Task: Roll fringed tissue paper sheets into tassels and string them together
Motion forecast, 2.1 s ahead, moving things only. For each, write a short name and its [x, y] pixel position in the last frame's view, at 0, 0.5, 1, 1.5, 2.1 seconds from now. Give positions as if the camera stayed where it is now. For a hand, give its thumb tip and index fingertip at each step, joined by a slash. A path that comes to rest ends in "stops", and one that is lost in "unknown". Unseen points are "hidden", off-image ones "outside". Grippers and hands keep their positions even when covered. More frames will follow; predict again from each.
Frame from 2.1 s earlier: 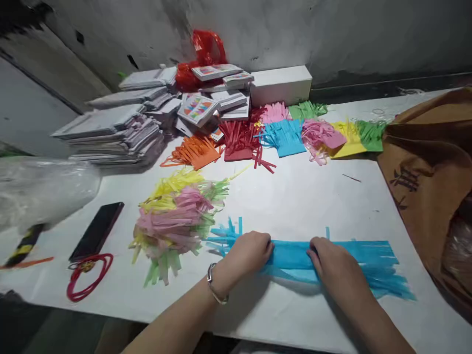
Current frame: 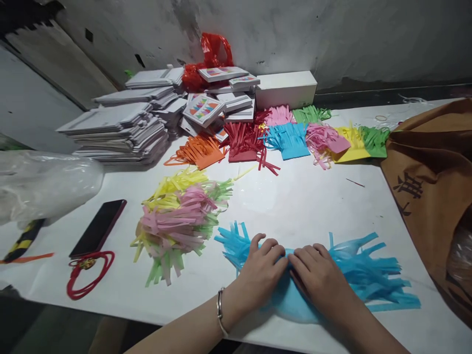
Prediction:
blue fringed tissue sheet: [289, 258] [296, 259] [287, 258] [288, 256] [299, 260]
left hand: [283, 263]/[284, 267] [278, 259]/[277, 263] [276, 254]/[275, 258] [283, 263]/[281, 268] [278, 257]/[278, 262]
right hand: [294, 262]/[292, 269] [319, 266]/[313, 269] [301, 270]/[289, 266] [292, 268]/[291, 278] [318, 263]/[314, 272]

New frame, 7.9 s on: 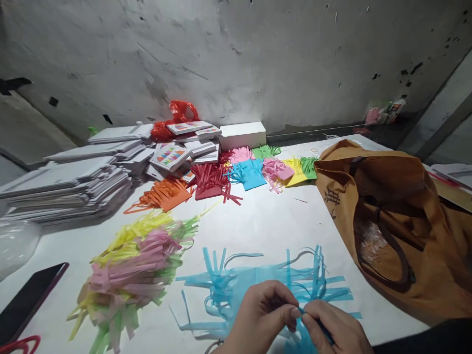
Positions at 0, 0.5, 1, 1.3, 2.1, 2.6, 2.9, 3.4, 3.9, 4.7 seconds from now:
blue fringed tissue sheet: [302, 314] [271, 315] [172, 255] [125, 227] stops
blue fringed tissue sheet: [258, 280] [258, 280] [258, 280] [252, 297] [246, 284] [243, 286] [245, 287] [239, 285] [242, 293] [235, 295]
left hand: [303, 308]/[297, 314] [235, 305]/[240, 315] unknown

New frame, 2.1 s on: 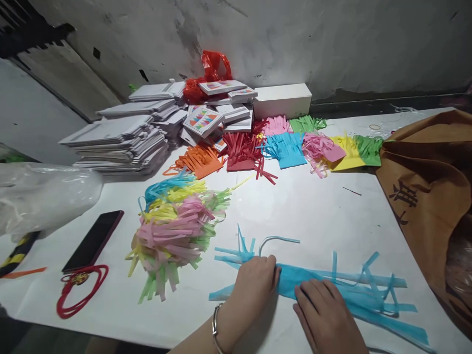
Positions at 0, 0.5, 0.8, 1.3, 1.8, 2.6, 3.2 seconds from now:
blue fringed tissue sheet: [289, 280] [290, 286] [290, 284] [282, 280] [286, 290] [279, 292] [290, 292]
left hand: [272, 267]/[271, 274] [283, 296]/[287, 299] [269, 281]/[272, 291] [272, 272]/[270, 277] [271, 289]/[278, 295] [277, 289]/[278, 294] [269, 283]/[273, 289]
right hand: [306, 302]/[296, 291] [304, 307]/[292, 294] [313, 287]/[308, 296] [298, 290]/[287, 285] [309, 293]/[300, 292] [290, 291]/[284, 299] [312, 286]/[309, 293]

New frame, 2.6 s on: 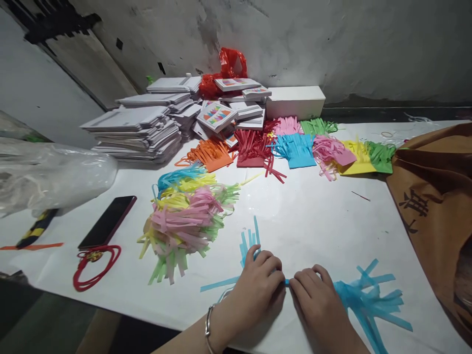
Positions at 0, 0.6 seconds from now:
left hand: [281, 282]/[283, 287] [274, 276]/[277, 282]
right hand: [296, 285]/[288, 293] [317, 283]/[313, 290]

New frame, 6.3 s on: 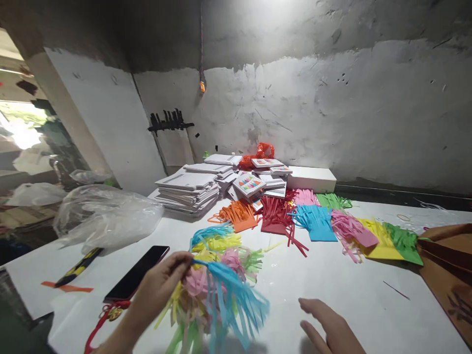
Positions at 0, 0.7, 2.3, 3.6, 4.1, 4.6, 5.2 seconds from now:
blue fringed tissue sheet: [225, 285] [225, 261] [223, 251] stops
left hand: [192, 262]/[194, 261] [238, 240]/[242, 238] [282, 238]/[281, 236] [282, 239]/[281, 237] [284, 239]/[282, 235] [288, 241]/[285, 239] [289, 238]/[287, 234]

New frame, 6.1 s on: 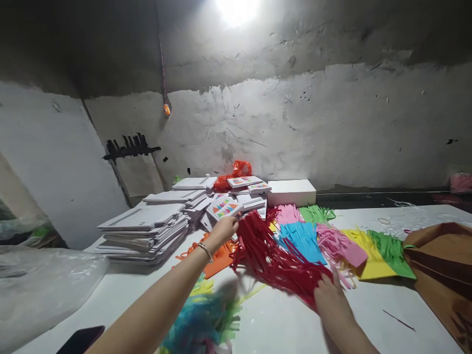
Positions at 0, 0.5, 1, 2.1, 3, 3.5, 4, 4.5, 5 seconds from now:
red fringed tissue sheets: [291, 272] [325, 343] outside outside outside outside outside outside outside
left hand: [243, 226]/[240, 222] [272, 271]/[270, 260] outside outside outside outside outside outside outside
right hand: [322, 294]/[315, 302] outside outside outside outside outside outside outside outside

